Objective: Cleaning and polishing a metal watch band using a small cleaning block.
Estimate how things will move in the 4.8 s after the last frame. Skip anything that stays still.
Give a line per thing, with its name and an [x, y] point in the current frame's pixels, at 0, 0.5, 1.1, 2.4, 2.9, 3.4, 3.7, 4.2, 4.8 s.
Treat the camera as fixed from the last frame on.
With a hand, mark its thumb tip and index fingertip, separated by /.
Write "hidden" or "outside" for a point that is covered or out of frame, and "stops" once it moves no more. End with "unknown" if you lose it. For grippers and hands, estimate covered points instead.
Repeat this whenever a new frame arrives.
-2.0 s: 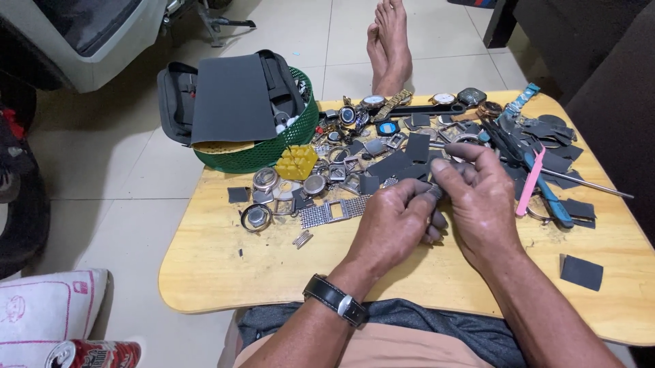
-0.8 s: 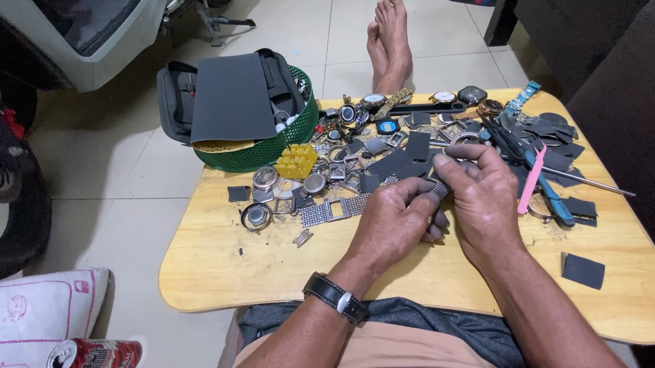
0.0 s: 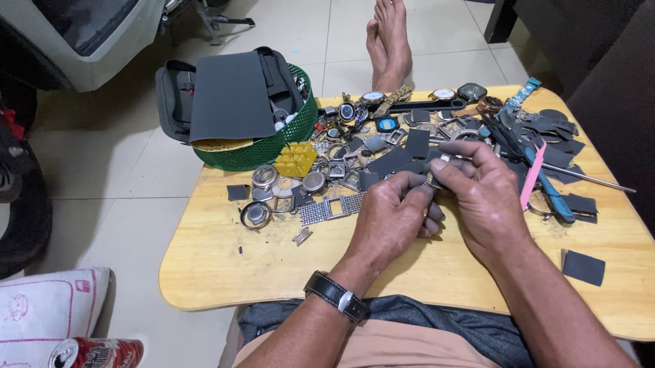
metal watch band with gold case: [432, 183] [427, 186] [428, 184] [435, 185] [425, 193] [429, 194] [429, 195] [421, 196] [422, 197]
left hand: [422, 191]/[436, 192] [420, 189]/[435, 187] [422, 192]/[438, 193] [426, 191]/[440, 191] [428, 194]/[437, 187] [429, 195]/[438, 183] [427, 197]/[436, 185] [417, 188]/[428, 179] [418, 191]/[428, 179]
right hand: [435, 164]/[447, 144] [422, 171]/[443, 142] [425, 169]/[447, 144] [444, 154]/[458, 140] [429, 165]/[452, 143] [441, 155]/[456, 142] [442, 154]/[459, 142] [428, 162]/[445, 156] [416, 168]/[439, 146]

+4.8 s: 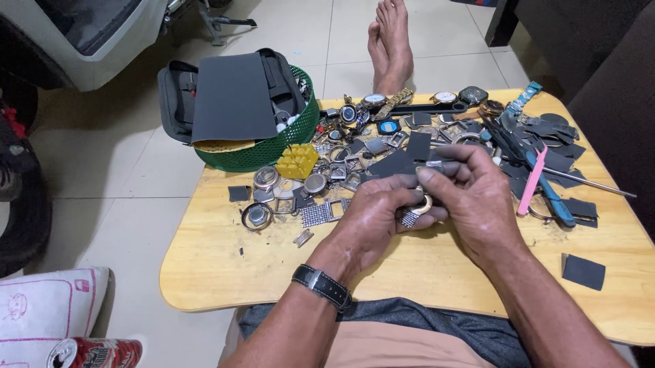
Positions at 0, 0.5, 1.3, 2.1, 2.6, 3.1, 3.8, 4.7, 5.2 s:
metal watch band with gold case: [423, 201] [425, 201] [436, 188] [433, 185] [436, 187] [425, 184] [431, 190] [422, 195] [423, 195]
small folded sandpaper pad: [421, 184] [422, 181] [440, 171] [431, 179] [437, 173] [428, 178] [436, 172] [423, 181] [424, 182]
left hand: [418, 195]/[428, 184] [418, 197]/[430, 187] [434, 197]/[440, 190] [426, 192]/[434, 192] [426, 193]/[435, 194] [419, 188]/[429, 190] stops
right hand: [416, 173]/[439, 151] [425, 166]/[449, 150] [444, 157]/[458, 145] [431, 164]/[450, 144] [440, 162]/[454, 147] [431, 169]/[438, 155] [442, 160]/[455, 150] [431, 167]/[445, 149] [427, 169]/[444, 150]

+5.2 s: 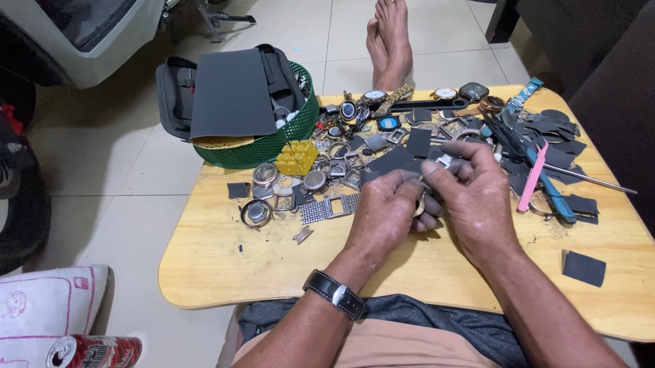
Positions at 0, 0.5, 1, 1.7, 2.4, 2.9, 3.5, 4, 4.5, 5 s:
metal watch band with gold case: [423, 191] [431, 190] [431, 189] [432, 190] [425, 197] [433, 183] [434, 188] [435, 188] [430, 185] [436, 185]
small folded sandpaper pad: [424, 178] [431, 171] [430, 172] [435, 171] [422, 179] [431, 176] [435, 174] [434, 172] [431, 178] [437, 169]
left hand: [415, 184]/[429, 186] [419, 188]/[434, 187] [421, 188]/[435, 188] [426, 196]/[439, 193] [430, 201]/[438, 184] [429, 192]/[436, 190] [424, 192]/[435, 191] stops
right hand: [427, 164]/[444, 146] [441, 158]/[456, 146] [439, 158]/[457, 145] [442, 156]/[453, 147] [427, 165]/[445, 149] [437, 162]/[458, 144] [437, 162]/[454, 143] [437, 159]/[444, 149] [431, 166]/[449, 145] [444, 157]/[457, 147]

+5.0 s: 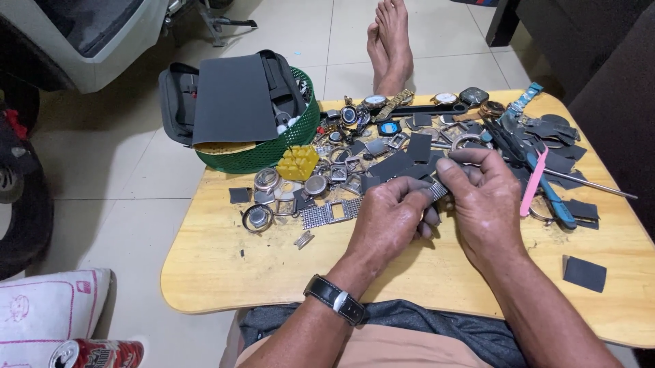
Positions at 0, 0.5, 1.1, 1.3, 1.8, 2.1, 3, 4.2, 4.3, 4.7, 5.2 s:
small folded sandpaper pad: [437, 175] [428, 182] [432, 178] [433, 175] [426, 184] [427, 183] [440, 178] [471, 175] [472, 174] [462, 175] [465, 174]
silver rectangular watch case: [451, 133] [451, 133] [451, 133] [451, 133] [451, 133] [451, 133] [451, 133] [451, 133] [451, 133] [456, 118] [460, 103]
left hand: [424, 196]/[436, 196] [418, 194]/[430, 193] [419, 194]/[431, 195] [426, 199]/[438, 202] [420, 196]/[432, 198] [419, 196]/[433, 197] [428, 199]/[438, 202] [434, 201]/[428, 215] [445, 165]/[444, 176] [452, 120]/[435, 119] [441, 106]/[424, 85]
right hand: [443, 163]/[456, 153] [434, 172]/[443, 162] [438, 169]/[445, 158] [440, 165]/[447, 155] [426, 172]/[442, 152] [431, 172]/[441, 156] [445, 161]/[460, 151] [476, 163]/[482, 154] [478, 162]/[485, 154] [471, 160]/[490, 152] [472, 165]/[488, 154]

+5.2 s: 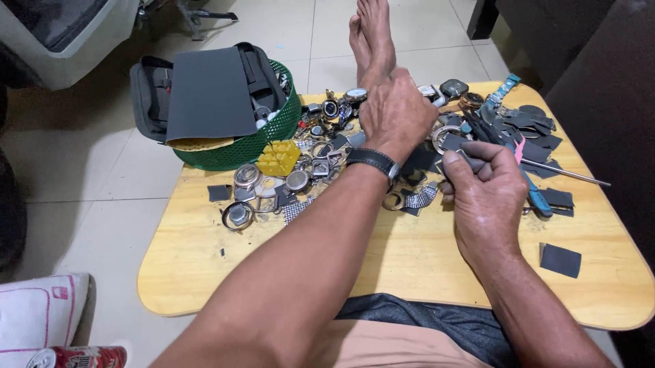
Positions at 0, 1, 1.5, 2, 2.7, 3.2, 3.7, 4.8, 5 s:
small folded sandpaper pad: [443, 168] [431, 174] [432, 173] [413, 182] [415, 174] [421, 171] [421, 172] [419, 173] [425, 179]
silver rectangular watch case: [437, 97] [426, 182] [424, 182] [412, 182] [415, 182] [420, 186] [419, 184] [424, 191] [420, 190]
left hand: [419, 100]/[402, 79] [408, 183]/[417, 173] [406, 179]/[412, 163] [390, 172]/[398, 164] [396, 172]/[405, 167] [400, 174]/[411, 172] [399, 172]/[406, 169] [408, 172]/[410, 165] [404, 173]/[405, 160]
right hand: [450, 158]/[465, 148] [438, 158]/[449, 148] [436, 157]/[449, 147] [417, 171]/[431, 145] [419, 168]/[433, 148] [425, 164]/[439, 147] [426, 166]/[441, 149] [428, 169]/[428, 164] [433, 174]/[427, 160]

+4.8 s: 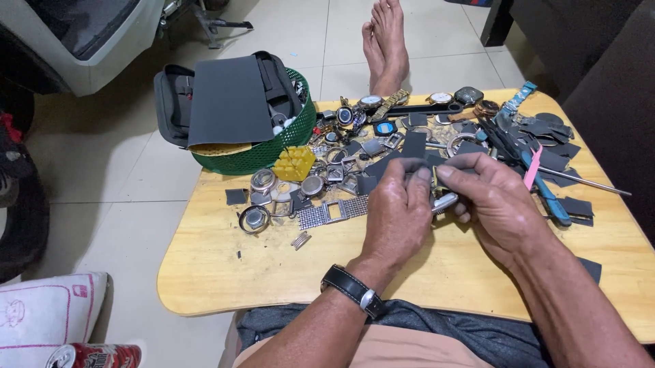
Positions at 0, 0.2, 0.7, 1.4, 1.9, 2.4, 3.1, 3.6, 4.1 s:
small folded sandpaper pad: [436, 177] [442, 183] [453, 169] [452, 169] [444, 172] [453, 172] [436, 185] [445, 181] [446, 173]
silver rectangular watch case: [441, 194] [438, 193] [447, 187] [446, 186] [448, 192] [443, 178] [435, 187] [437, 185] [450, 191]
left hand: [426, 175]/[427, 168] [421, 176]/[422, 163] [435, 185]/[439, 182] [432, 184]/[437, 178] [432, 181]/[438, 178] [432, 178]/[426, 163] [418, 175]/[427, 175] [423, 175]/[428, 170] [438, 180]/[445, 184]
right hand: [446, 173]/[444, 168] [451, 178]/[444, 164] [466, 166]/[459, 155] [466, 167]/[456, 153] [459, 169]/[456, 156] [467, 167]/[460, 151] [450, 183]/[448, 163] [458, 176]/[447, 154] [456, 166]/[455, 155]

